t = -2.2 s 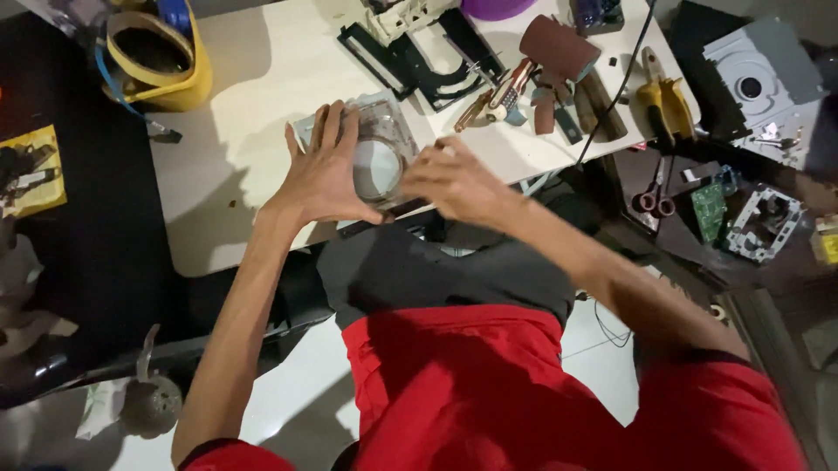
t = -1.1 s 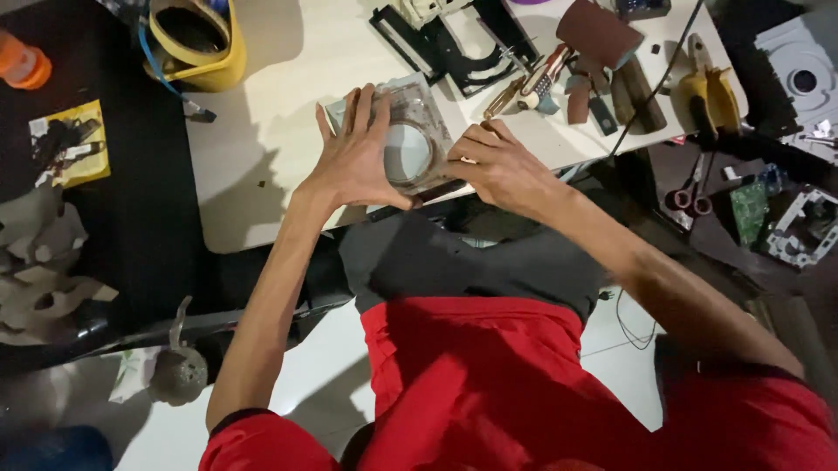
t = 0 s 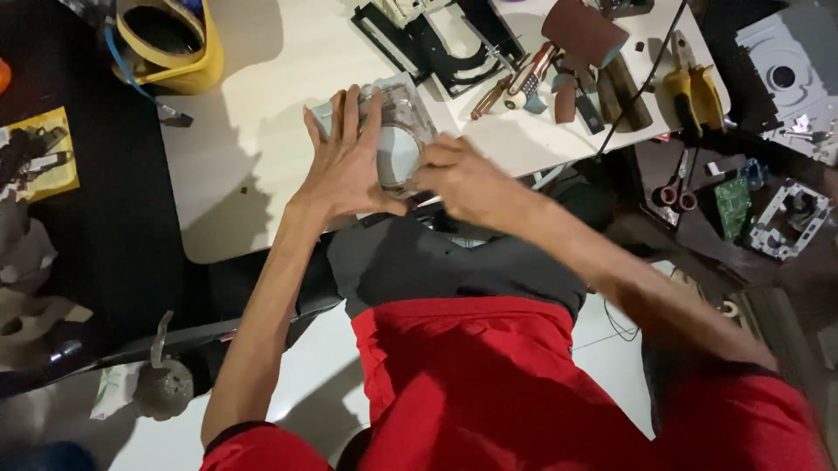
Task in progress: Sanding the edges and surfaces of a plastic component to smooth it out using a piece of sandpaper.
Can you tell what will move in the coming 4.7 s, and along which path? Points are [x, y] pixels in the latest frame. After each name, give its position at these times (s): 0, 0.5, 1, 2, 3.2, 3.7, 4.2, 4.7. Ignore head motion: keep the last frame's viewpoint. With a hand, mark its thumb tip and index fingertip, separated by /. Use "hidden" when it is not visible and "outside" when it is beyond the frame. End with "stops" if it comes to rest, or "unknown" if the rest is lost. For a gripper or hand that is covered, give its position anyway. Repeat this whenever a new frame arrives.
square grey disc drive casing: [381, 147] [382, 142] [383, 140] [383, 138] [388, 143] [390, 136] stops
left hand: [408, 215]/[376, 91] [411, 214]/[376, 92] [412, 215]/[377, 92] [406, 221]/[370, 93] [409, 220]/[375, 97] [410, 218]/[376, 97] [441, 209]/[392, 81] [444, 202]/[390, 84]
right hand: [442, 184]/[419, 186] [422, 187]/[408, 191] [425, 200]/[411, 201] [431, 190]/[408, 189] [437, 192]/[405, 192] [415, 191]/[396, 195] [462, 155]/[460, 153] [453, 155]/[451, 144]

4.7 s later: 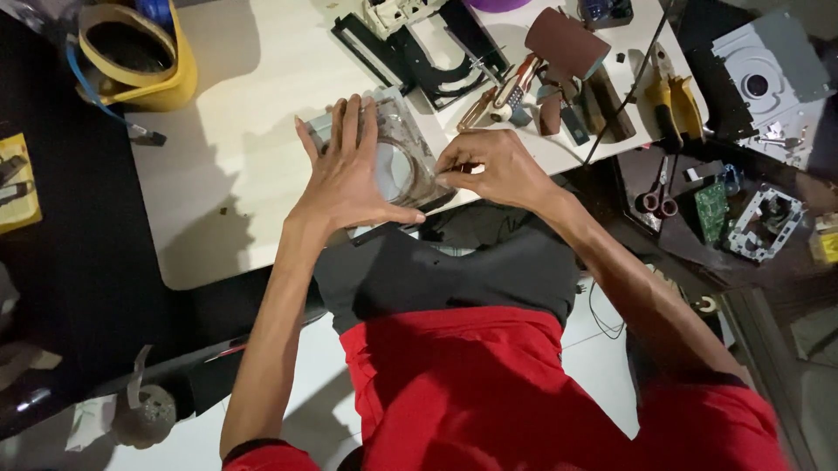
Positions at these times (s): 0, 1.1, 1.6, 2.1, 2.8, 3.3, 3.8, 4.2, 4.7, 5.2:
small blue-grey sandpaper piece: [439, 183] [436, 174] [433, 185] [419, 139] [426, 130] [494, 204] [486, 202] [470, 155] stops
crumpled grey rag: [13, 338] [13, 338] [13, 338] [13, 338] [13, 338] [13, 338] [13, 338] [13, 338] outside [433, 260]
left hand: [431, 224]/[373, 104] [424, 221]/[380, 104] [422, 221]/[379, 104] [422, 222]/[378, 101] [435, 225]/[382, 113] [459, 251]/[437, 170] [364, 186]/[352, 185] [88, 258]/[59, 262] outside [459, 306]/[430, 284]
right hand: [438, 177]/[436, 165] [431, 175]/[442, 168] [430, 185]/[441, 177] [421, 152]/[434, 146] [425, 125]/[436, 116] [498, 196]/[501, 201] [495, 199]/[497, 195] [491, 159]/[495, 141] [507, 205]/[509, 191] [455, 275]/[430, 256]

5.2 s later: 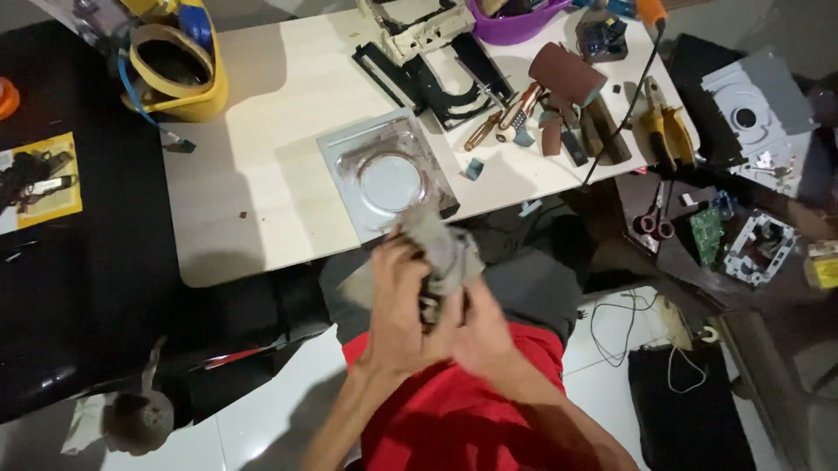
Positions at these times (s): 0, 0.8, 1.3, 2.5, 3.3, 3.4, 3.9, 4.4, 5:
crumpled grey rag: [439, 259] [374, 148] [369, 225] [384, 143] [406, 196] [408, 199] [430, 198] [388, 120] [502, 191]
left hand: [463, 298]/[436, 277] [394, 241]/[342, 137] [374, 241]/[339, 131] [402, 238]/[360, 126] [401, 242]/[369, 130] [402, 243]/[368, 130] [398, 241]/[364, 127] [410, 232]/[355, 122] [416, 237]/[396, 140]
right hand: [459, 278]/[435, 260] [389, 175]/[390, 154] [397, 232]/[386, 227] [398, 170]/[377, 163] [419, 216]/[411, 213] [422, 214]/[413, 213] [442, 216]/[436, 216] [393, 136]/[394, 136] [497, 168]/[479, 168]

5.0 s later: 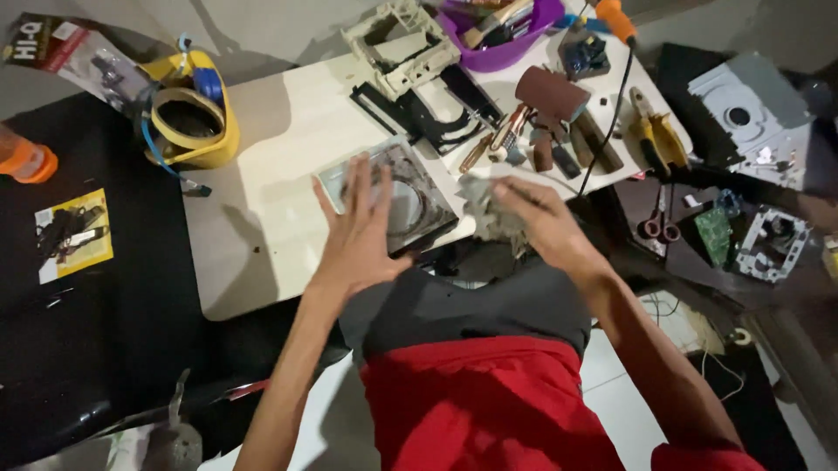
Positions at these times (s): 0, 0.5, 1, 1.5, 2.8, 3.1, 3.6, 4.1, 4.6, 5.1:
square grey disc drive casing: [388, 196] [390, 195] [385, 200] [389, 202] [382, 212] [377, 208] [376, 208] [377, 208] [376, 209] [378, 202]
crumpled grey rag: [492, 212] [489, 211] [421, 199] [348, 186] [387, 162] [324, 182] [329, 186] [342, 240] [374, 250] [361, 227]
left hand: [418, 261]/[391, 173] [439, 268]/[434, 230] [390, 279]/[334, 172] [393, 268]/[320, 162] [375, 278]/[278, 234] [366, 278]/[291, 172] [359, 268]/[295, 163] [356, 271]/[303, 168] [356, 272]/[308, 168] [364, 263]/[313, 162]
right hand: [485, 191]/[470, 192] [490, 188]/[488, 176] [422, 222]/[412, 208] [349, 201]/[338, 195] [397, 165]/[384, 146] [343, 186]/[327, 174] [339, 203]/[332, 201] [368, 242]/[338, 244] [397, 243]/[376, 249] [364, 247]/[361, 238]

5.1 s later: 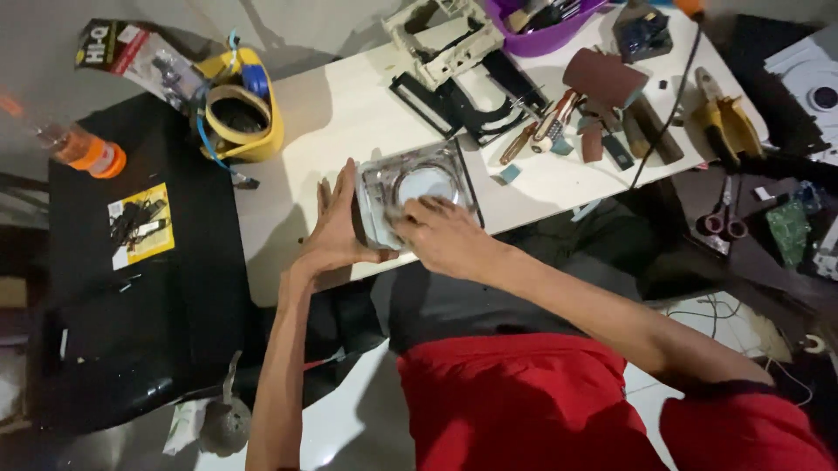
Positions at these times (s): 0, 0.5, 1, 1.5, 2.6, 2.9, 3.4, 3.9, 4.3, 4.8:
crumpled grey rag: [399, 220] [432, 153] [437, 157] [377, 167] [435, 150] [398, 172] [404, 178] [392, 232] [371, 168] [404, 176]
right hand: [401, 239]/[399, 230] [423, 179]/[423, 174] [441, 169]/[437, 163] [388, 183]/[384, 177] [441, 167]/[445, 153] [398, 193]/[401, 182] [397, 200]/[403, 199] [404, 244]/[393, 234] [378, 193]/[372, 189] [400, 199]/[403, 181]

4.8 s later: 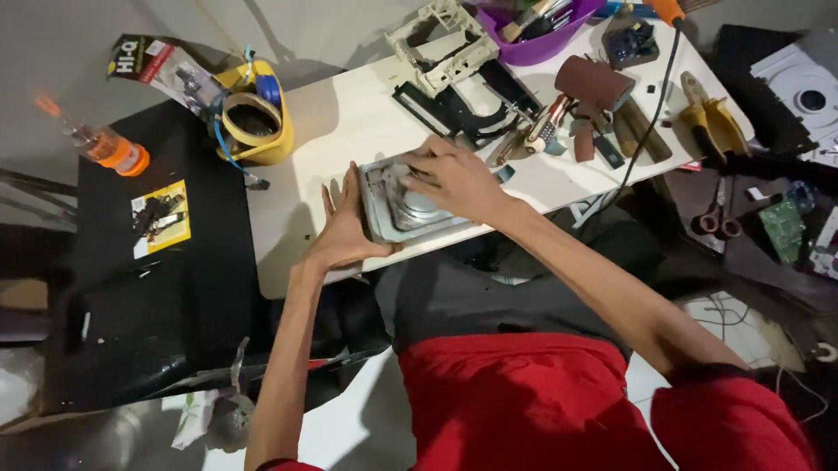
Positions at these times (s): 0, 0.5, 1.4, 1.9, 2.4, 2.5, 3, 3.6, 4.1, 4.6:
crumpled grey rag: [406, 170] [434, 214] [440, 212] [459, 178] [418, 156] [379, 166] [453, 159] [518, 280] [528, 280] [557, 250]
left hand: [406, 247]/[352, 150] [402, 247]/[366, 148] [404, 243]/[363, 156] [406, 239]/[362, 145] [401, 247]/[360, 157] [408, 242]/[365, 154] [410, 244]/[365, 155] [472, 231]/[450, 177] [479, 216]/[481, 199] [583, 282]/[581, 234]
right hand: [402, 191]/[405, 175] [433, 226]/[434, 220] [437, 220]/[429, 218] [442, 213]/[447, 189] [408, 169]/[417, 163] [382, 186]/[386, 181] [464, 196]/[454, 184] [520, 270]/[524, 285] [535, 269]/[525, 268] [581, 234]/[553, 234]

